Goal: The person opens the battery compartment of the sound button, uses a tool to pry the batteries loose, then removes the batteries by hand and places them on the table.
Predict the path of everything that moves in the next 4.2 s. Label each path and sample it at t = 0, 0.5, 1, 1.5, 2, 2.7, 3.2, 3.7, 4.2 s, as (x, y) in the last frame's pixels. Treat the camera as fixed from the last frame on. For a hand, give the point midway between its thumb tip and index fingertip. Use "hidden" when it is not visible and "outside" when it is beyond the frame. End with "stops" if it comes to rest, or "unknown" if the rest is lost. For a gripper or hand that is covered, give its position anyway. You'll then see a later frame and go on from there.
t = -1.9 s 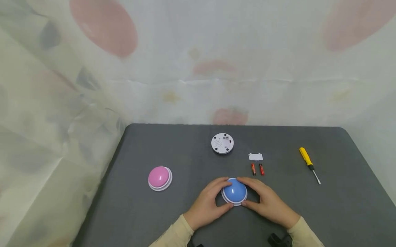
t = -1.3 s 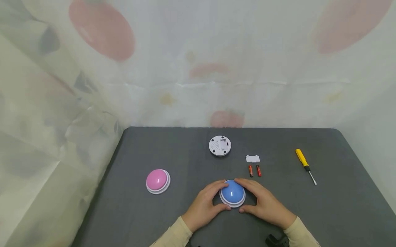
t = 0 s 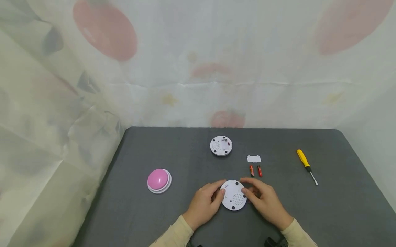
white battery cover: (230, 193) (228, 197) (232, 198) (231, 198) (230, 199) hidden hidden (230, 187) (242, 176)
left hand: (221, 187) (230, 195) (227, 200) (227, 198) (226, 197) (226, 197) (227, 199) (226, 196) (226, 195)
right hand: (237, 188) (232, 195) (235, 194) (230, 201) (231, 202) (226, 202) (226, 201) (232, 195) (241, 181)

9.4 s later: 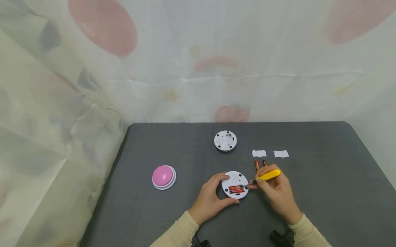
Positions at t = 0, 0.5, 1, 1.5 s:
yellow-handled screwdriver: (262, 178) (267, 176) (270, 175) (270, 175)
right hand: (255, 178) (260, 174) (264, 173) (265, 173)

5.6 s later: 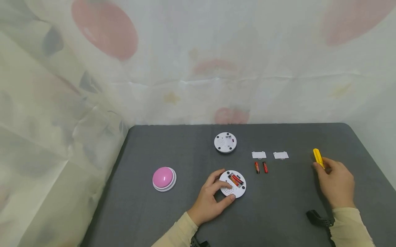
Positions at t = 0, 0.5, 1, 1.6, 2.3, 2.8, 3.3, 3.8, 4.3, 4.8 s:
red battery: (238, 178) (238, 178) (238, 178) (238, 181) (238, 181) (242, 185) (259, 174) (282, 165) stops
right hand: (316, 163) (320, 166) (307, 158) (235, 184) (234, 184) (238, 193) (255, 181) (277, 172) stops

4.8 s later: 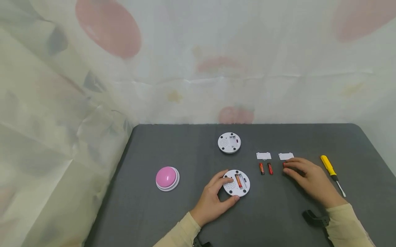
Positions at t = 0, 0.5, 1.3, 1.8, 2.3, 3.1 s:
red battery: (239, 181) (239, 181) (239, 183) (240, 182) (241, 178) (246, 176)
right hand: (280, 171) (258, 175) (233, 185) (235, 185) (237, 182) (241, 179)

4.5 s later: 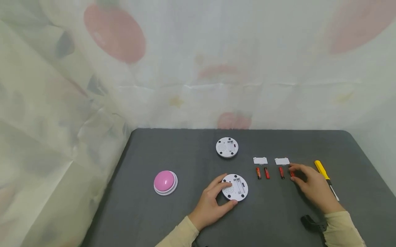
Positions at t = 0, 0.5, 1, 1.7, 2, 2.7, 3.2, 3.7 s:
blue and white sound button: (235, 187) (234, 188) (235, 187) (235, 187) (234, 186) (218, 175) (205, 164) (198, 155)
left hand: (231, 195) (231, 195) (230, 195) (230, 195) (229, 194) (215, 181) (202, 170) (194, 161)
right hand: (288, 176) (286, 174) (255, 179) (236, 193) (235, 193) (221, 181) (210, 171) (201, 163)

